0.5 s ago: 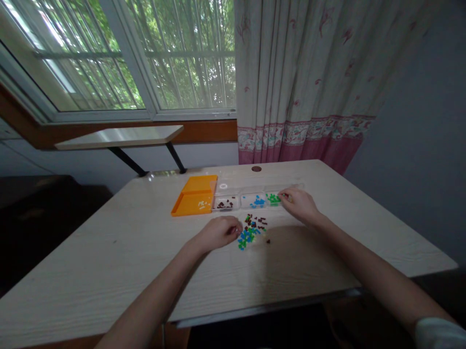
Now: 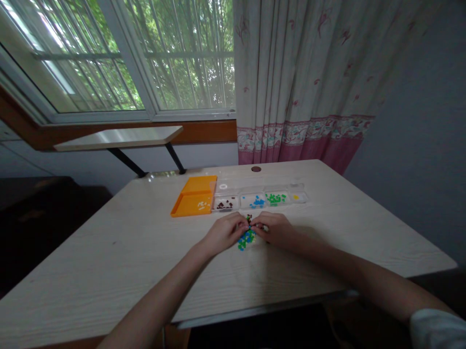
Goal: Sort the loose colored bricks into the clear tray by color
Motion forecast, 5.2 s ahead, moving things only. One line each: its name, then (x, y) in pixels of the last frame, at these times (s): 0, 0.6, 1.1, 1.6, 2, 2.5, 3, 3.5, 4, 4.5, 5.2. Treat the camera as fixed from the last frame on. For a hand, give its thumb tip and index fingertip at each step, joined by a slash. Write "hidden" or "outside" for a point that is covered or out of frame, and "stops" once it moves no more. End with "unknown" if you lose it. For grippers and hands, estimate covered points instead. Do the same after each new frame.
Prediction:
small blue brick: (249, 226) (258, 214) (268, 200) (269, 200) (266, 196) hidden hidden hidden hidden hidden hidden
small blue brick: hidden hidden hidden hidden hidden (243, 224) (246, 224) (253, 211) (265, 199) (265, 198) hidden
left hand: (247, 228)/(247, 229) (244, 232)/(244, 231) (242, 236)/(243, 239) (240, 234)/(243, 234) (238, 234)/(243, 233) (243, 224)/(244, 226) (245, 224)/(243, 226) (243, 228)/(242, 229) (237, 233)/(240, 234) (239, 248)/(237, 244) (238, 245)/(239, 244)
right hand: (254, 229)/(252, 227) (261, 215)/(259, 215) (272, 202)/(269, 200) (273, 202)/(270, 200) (271, 196)/(267, 195) (257, 214)/(253, 213) (250, 226)/(248, 223) (257, 213)/(255, 211) (268, 201)/(265, 198) (268, 200)/(265, 196) (262, 208)/(260, 207)

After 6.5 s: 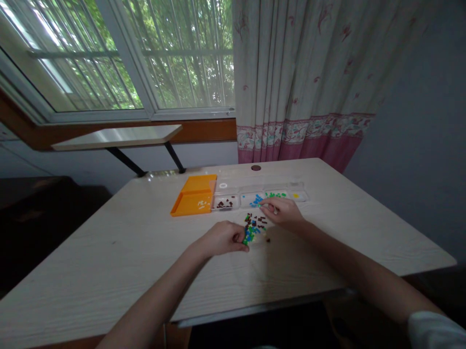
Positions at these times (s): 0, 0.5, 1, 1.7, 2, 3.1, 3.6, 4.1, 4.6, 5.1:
small green brick: (260, 205) (265, 198) (266, 198) (272, 195) hidden hidden hidden hidden hidden hidden
small white brick: hidden hidden hidden hidden hidden hidden (248, 222) (249, 222) (235, 211) (234, 210)
left hand: (248, 251)/(237, 246) (245, 240)/(237, 239) (243, 245)/(247, 245) (245, 240)/(248, 243) (248, 222)/(247, 226) (250, 224)/(250, 224) (248, 223)/(248, 223) (248, 223)/(248, 224) (234, 213)/(235, 212) (234, 213)/(234, 211)
right hand: (262, 208)/(260, 205) (268, 202)/(265, 199) (270, 201)/(267, 197) (274, 196)/(272, 194) (252, 224)/(249, 222) (251, 223)/(249, 222) (252, 223)/(249, 222) (251, 224)/(249, 222) (272, 237)/(268, 240) (274, 243)/(268, 242)

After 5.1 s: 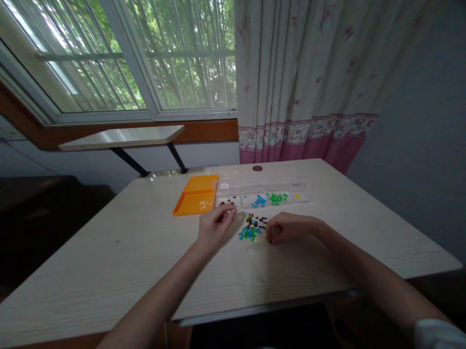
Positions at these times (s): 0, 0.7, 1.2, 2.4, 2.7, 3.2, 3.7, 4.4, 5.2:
small white brick: (236, 210) (200, 202) hidden hidden hidden hidden hidden hidden hidden
small blue brick: hidden hidden hidden (254, 219) (261, 206) (263, 204) (264, 203) (258, 202) hidden
left hand: (235, 213)/(236, 211) (201, 200)/(199, 200) (238, 222)/(241, 220) (244, 223)/(247, 220) (243, 223)/(250, 218) (244, 224)/(250, 221) (244, 224)/(245, 223) (246, 223)/(246, 224) (243, 221)/(245, 223)
right hand: (276, 244)/(270, 242) (267, 239)/(264, 238) (258, 229)/(257, 229) (257, 222)/(255, 220) (263, 208)/(263, 207) (266, 207)/(265, 206) (267, 207)/(266, 206) (261, 205)/(260, 204) (255, 211)/(253, 211)

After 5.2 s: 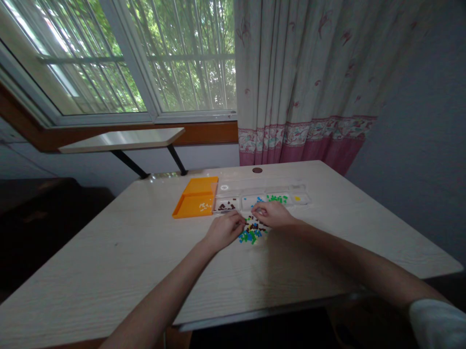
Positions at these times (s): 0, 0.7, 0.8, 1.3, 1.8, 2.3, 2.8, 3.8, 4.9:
small dark brown brick: hidden (249, 220) (250, 220) (235, 208) (234, 208) (217, 205) hidden hidden hidden
small dark brown brick: hidden hidden hidden hidden hidden hidden hidden (252, 225) (231, 210)
left hand: (242, 224)/(245, 225) (247, 223)/(248, 221) (247, 223)/(248, 222) (231, 211)/(232, 210) (230, 211)/(231, 209) (215, 206)/(214, 206) (235, 219)/(235, 219) (249, 228)/(251, 227) (228, 211)/(230, 208)
right hand: (254, 213)/(253, 213) (254, 222)/(252, 220) (253, 222)/(252, 220) (268, 222)/(268, 223) (269, 227)/(266, 226) (270, 227)/(269, 227) (270, 225)/(269, 227) (252, 226)/(254, 229) (271, 234)/(267, 234)

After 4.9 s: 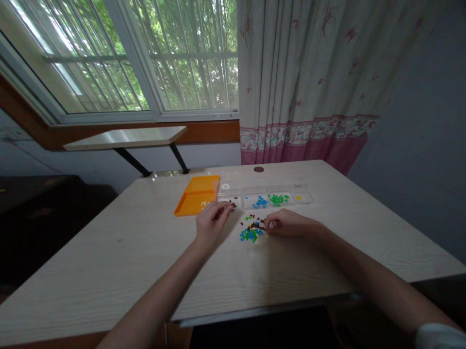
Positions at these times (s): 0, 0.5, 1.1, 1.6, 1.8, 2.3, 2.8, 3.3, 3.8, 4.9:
small dark brown brick: (233, 208) (220, 205) hidden hidden hidden hidden hidden hidden hidden hidden
small yellow brick: hidden hidden (253, 225) (252, 222) (252, 222) (260, 214) (270, 204) (284, 193) (286, 192) hidden
left hand: (230, 209)/(231, 206) (218, 203)/(218, 201) (251, 228)/(252, 226) (248, 224)/(250, 223) (249, 226)/(250, 225) (244, 232)/(247, 231) (243, 241)/(248, 238) (243, 237)/(249, 235) (247, 226)/(246, 226) (245, 219)/(244, 223)
right hand: (272, 233)/(268, 233) (265, 221)/(265, 224) (255, 225)/(255, 226) (256, 226)/(254, 223) (256, 225)/(254, 223) (263, 216)/(262, 216) (273, 206)/(271, 204) (286, 194)/(285, 193) (289, 194)/(287, 193) (260, 215)/(259, 212)

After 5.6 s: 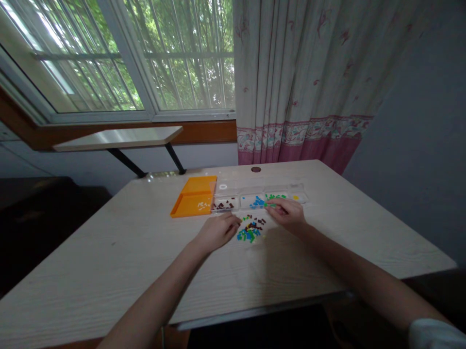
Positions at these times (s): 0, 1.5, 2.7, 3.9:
small yellow brick: (266, 207) (284, 192) hidden hidden
small dark brown brick: hidden hidden (248, 224) (231, 207)
left hand: (236, 226)/(241, 224) (235, 228)/(239, 228) (245, 228)/(247, 227) (227, 210)/(229, 207)
right hand: (267, 208)/(266, 204) (288, 193)/(285, 191) (253, 228)/(250, 225) (268, 236)/(261, 235)

